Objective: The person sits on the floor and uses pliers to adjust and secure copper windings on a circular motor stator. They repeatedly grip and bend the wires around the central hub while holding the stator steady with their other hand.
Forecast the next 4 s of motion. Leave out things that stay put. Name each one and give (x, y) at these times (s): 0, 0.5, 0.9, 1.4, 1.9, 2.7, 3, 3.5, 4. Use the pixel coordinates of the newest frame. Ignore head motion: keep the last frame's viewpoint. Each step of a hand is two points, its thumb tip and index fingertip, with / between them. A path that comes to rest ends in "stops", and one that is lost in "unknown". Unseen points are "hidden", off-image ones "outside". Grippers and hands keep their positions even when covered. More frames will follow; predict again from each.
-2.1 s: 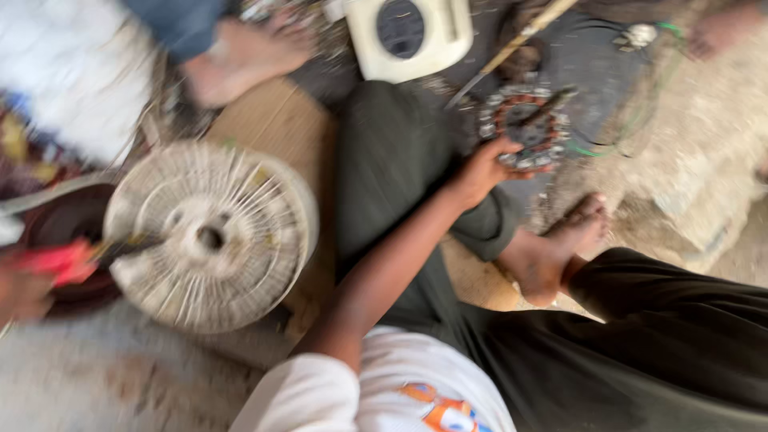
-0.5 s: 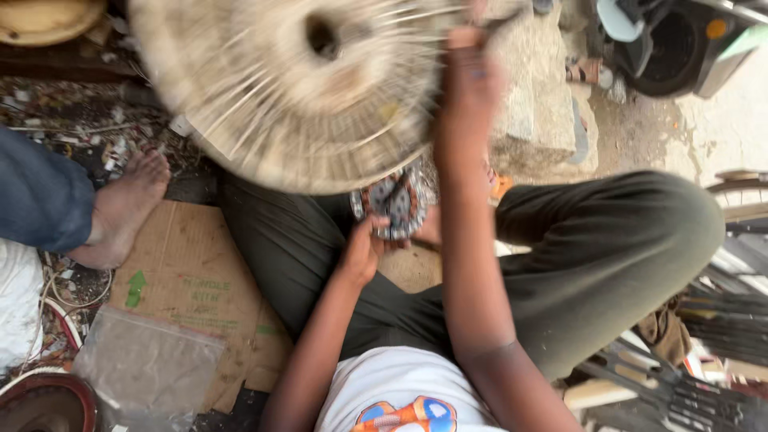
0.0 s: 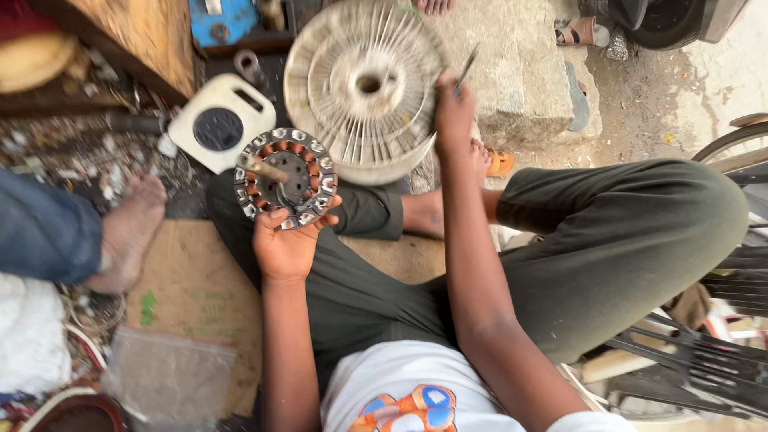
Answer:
large off-white ribbed plastic spool: (367, 89) (362, 109) (368, 108) (368, 109) (359, 92) stops
motor stator with copper windings: (286, 178) (354, 136) (314, 81) (320, 77) (356, 88) stops
cutting pliers with one blue handle: (464, 72) (444, 102) (440, 98) (441, 102) (441, 88) (395, 152) (368, 178) stops
left hand: (283, 211)/(304, 173) (352, 151)/(369, 135) (344, 119)/(326, 90) (319, 104)/(328, 62) (319, 152)/(317, 98) (372, 184)/(378, 161) (390, 199)/(387, 199) (357, 183)/(346, 175) (354, 185)/(350, 180)
right hand: (446, 74)/(438, 86) (425, 96)/(428, 110) (427, 101)/(430, 110) (433, 95)/(432, 98) (433, 93)/(431, 95) (400, 132)/(404, 163) (365, 193)/(385, 190) (356, 189)/(368, 196) (364, 192)/(356, 183)

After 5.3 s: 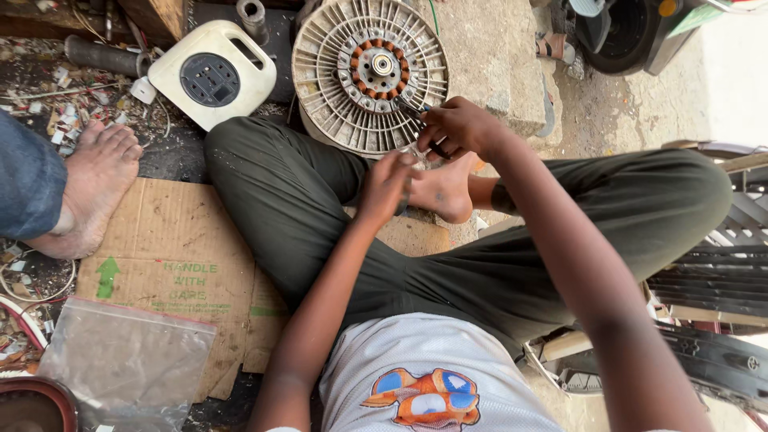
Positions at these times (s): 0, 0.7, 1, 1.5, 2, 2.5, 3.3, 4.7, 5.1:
cutting pliers with one blue handle: (416, 113) (415, 108) (408, 98) (407, 95) (412, 100) (404, 93) (403, 90) (409, 100) (410, 101)
left hand: (411, 155)/(416, 163) (417, 140)/(427, 143) (414, 135)/(432, 139) (418, 126)/(435, 130) (416, 126)/(434, 132) (427, 123)/(433, 131) (420, 120)/(428, 129) unknown
right hand: (424, 110)/(421, 137) (416, 101)/(439, 129) (410, 88)/(443, 108) (399, 98)/(421, 98) (409, 114)/(418, 122) (422, 96)/(418, 93) (402, 82)/(413, 98) (408, 101)/(411, 112) (414, 100)/(417, 110)

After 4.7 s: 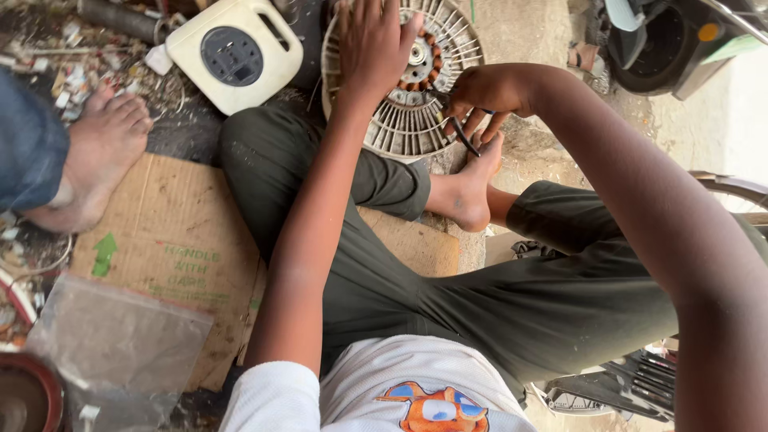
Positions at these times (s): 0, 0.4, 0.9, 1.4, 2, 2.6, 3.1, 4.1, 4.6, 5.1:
motor stator with copper windings: hidden (424, 65) (433, 74) (434, 81) (436, 85) (428, 96) (425, 103) (412, 110) stops
cutting pliers with one blue handle: (449, 108) (449, 108) (453, 113) (453, 108) (453, 106) (450, 123) (451, 148) stops
right hand: (450, 110)/(448, 119) (454, 108)/(454, 118) (453, 119)/(453, 120) (443, 116)/(465, 129) (447, 120)/(466, 124) (441, 127)/(454, 149) (443, 130)/(439, 158) (447, 156)/(449, 174) (440, 150)/(452, 175) (442, 150)/(448, 180)

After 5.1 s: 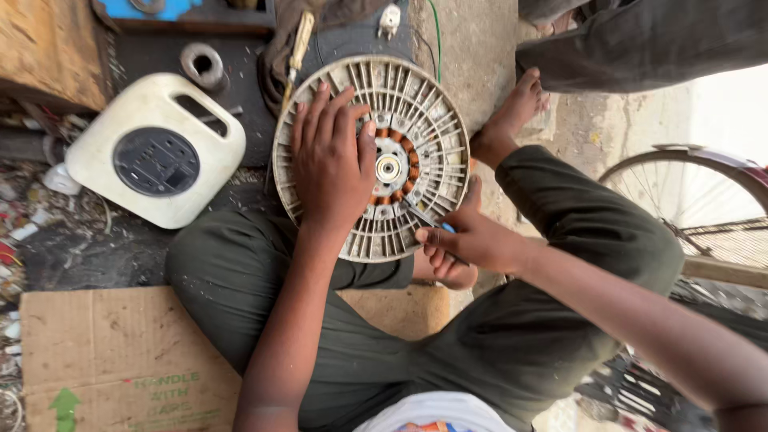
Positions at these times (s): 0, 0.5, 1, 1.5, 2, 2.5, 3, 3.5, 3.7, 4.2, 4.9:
motor stator with copper windings: (385, 168) (380, 165) (384, 166) (382, 163) (382, 160) (381, 158) (382, 159) (389, 155) (388, 153) (392, 160) (394, 160)
cutting pliers with one blue handle: (428, 221) (432, 219) (435, 220) (428, 216) (426, 212) (418, 209) (440, 229) (457, 213) (466, 210) (450, 213) (437, 217)
left hand: (368, 125)/(362, 114) (369, 124)/(358, 110) (369, 125)/(359, 112) (359, 125)/(353, 110) (361, 121)/(358, 109) (361, 119)/(355, 106) (362, 121)/(357, 105) (402, 189)/(396, 179) (391, 185)/(389, 182) (404, 186)/(393, 180) (394, 188)/(398, 182)
right hand: (422, 233)/(434, 254) (415, 231)/(439, 244) (425, 230)/(450, 237) (432, 229)/(444, 225) (429, 223)/(435, 228) (418, 220)/(424, 238) (447, 242)/(454, 235) (462, 233)/(468, 230) (474, 231)/(475, 226) (460, 229)/(455, 224) (443, 233)/(441, 240)

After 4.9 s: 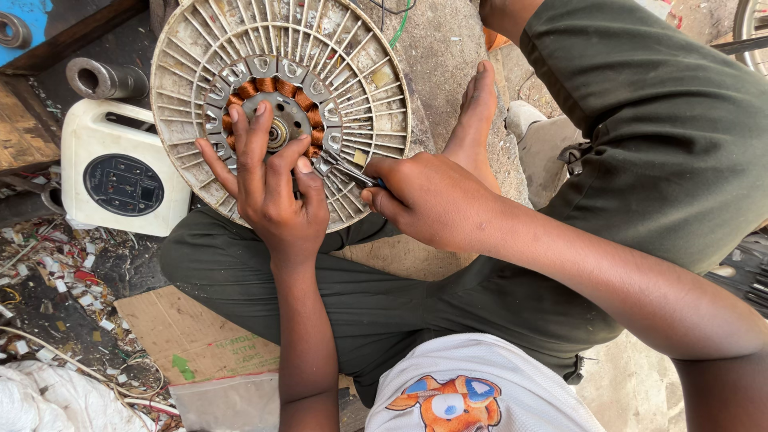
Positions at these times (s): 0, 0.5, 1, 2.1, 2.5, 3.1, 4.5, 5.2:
motor stator with copper windings: (274, 126) (264, 126) (253, 129) (259, 135) stops
cutting pliers with one blue handle: (359, 175) (339, 171) (322, 160) (352, 191) (335, 174) hidden (338, 194) (364, 200)
left hand: (295, 156)/(309, 141) (284, 162)/(302, 136) (278, 158)/(299, 135) (372, 229)/(382, 194) (368, 201)/(389, 191) (377, 206)/(397, 210) (364, 205)/(390, 203) (369, 216)/(395, 210)
right hand: (365, 196)/(378, 198) (352, 192)/(374, 193) (381, 197)/(393, 199) (334, 193)/(338, 176) (350, 199)/(319, 174) (341, 202)/(304, 174) (349, 245)/(346, 178) (363, 228)/(375, 234)

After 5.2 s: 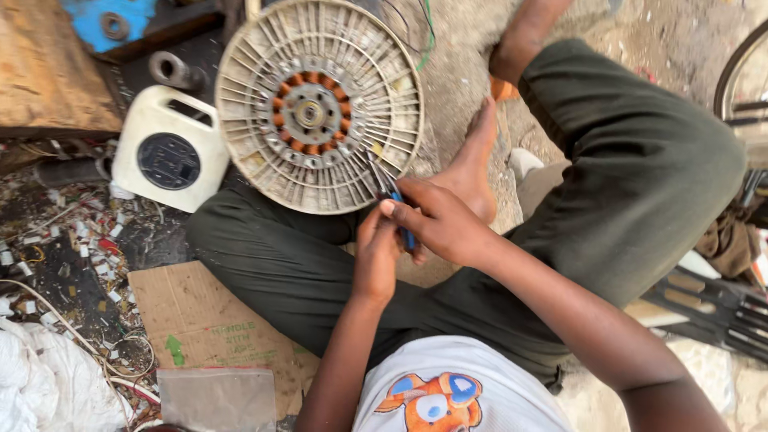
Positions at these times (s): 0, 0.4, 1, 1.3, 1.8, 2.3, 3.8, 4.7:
cutting pliers with one blue handle: (386, 187) (394, 183) (380, 182) (382, 183) (396, 180) (380, 195) (397, 178) (368, 157)
left hand: (389, 204)/(412, 204) (391, 201)/(410, 199) (373, 208)/(388, 215) (372, 205)/(393, 222) (389, 200)/(410, 211) (397, 213)/(386, 187) (376, 201)/(390, 199) (382, 198)/(389, 195)
right hand: (384, 206)/(393, 218) (406, 204)/(392, 202) (425, 186)/(412, 187) (417, 192)/(408, 194) (416, 192)/(403, 199) (413, 217)/(396, 184) (422, 194)/(422, 183) (390, 169)/(374, 146)

